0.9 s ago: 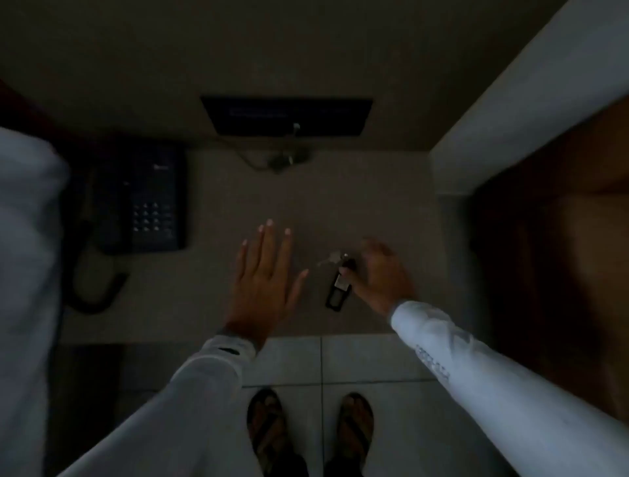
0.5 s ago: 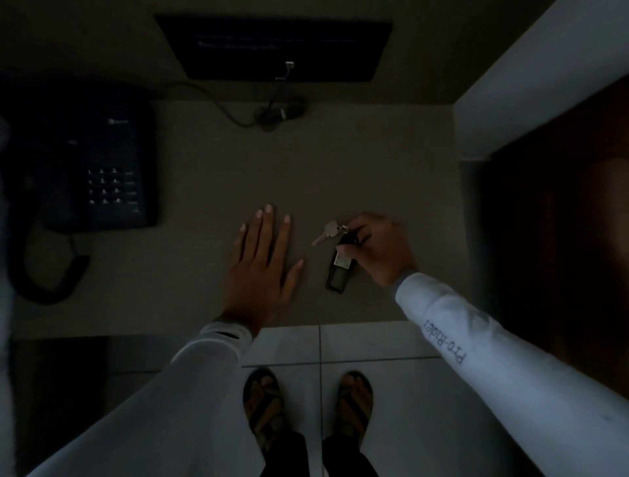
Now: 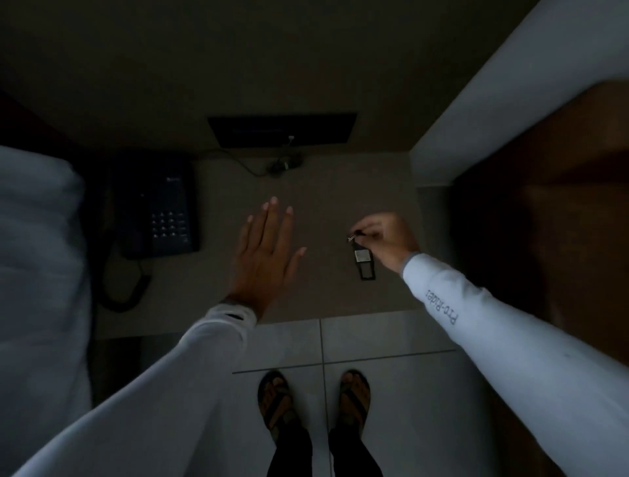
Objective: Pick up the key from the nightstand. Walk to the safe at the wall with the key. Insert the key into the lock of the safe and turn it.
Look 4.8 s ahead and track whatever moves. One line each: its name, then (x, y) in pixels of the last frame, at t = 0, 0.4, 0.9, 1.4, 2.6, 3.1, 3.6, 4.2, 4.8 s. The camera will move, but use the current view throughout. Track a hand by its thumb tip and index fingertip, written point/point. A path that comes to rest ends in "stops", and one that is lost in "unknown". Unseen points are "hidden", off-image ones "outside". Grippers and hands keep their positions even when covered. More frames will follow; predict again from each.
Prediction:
key with black fob: (363, 256) outside hidden hidden hidden hidden hidden hidden hidden
left hand: (300, 243)/(283, 209) outside unknown
right hand: (361, 241)/(354, 234) outside unknown

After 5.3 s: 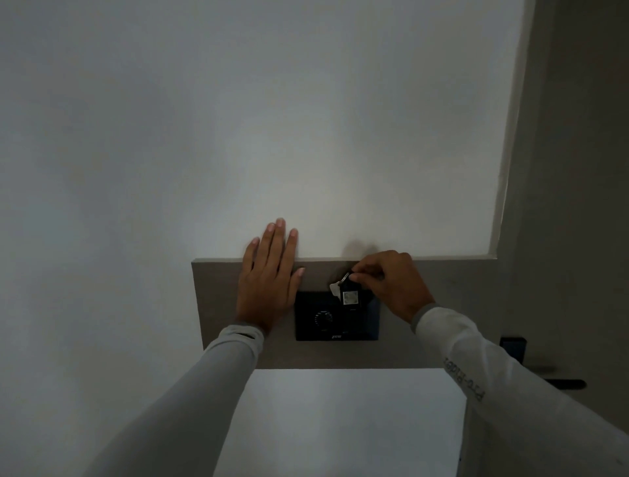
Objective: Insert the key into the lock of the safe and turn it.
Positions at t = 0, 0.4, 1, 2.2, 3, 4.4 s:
right hand: (351, 276)/(353, 274) (352, 266)/(348, 267) (354, 270)/(351, 272) (355, 283)/(358, 274) (349, 287)/(352, 271) (365, 304)/(355, 282)

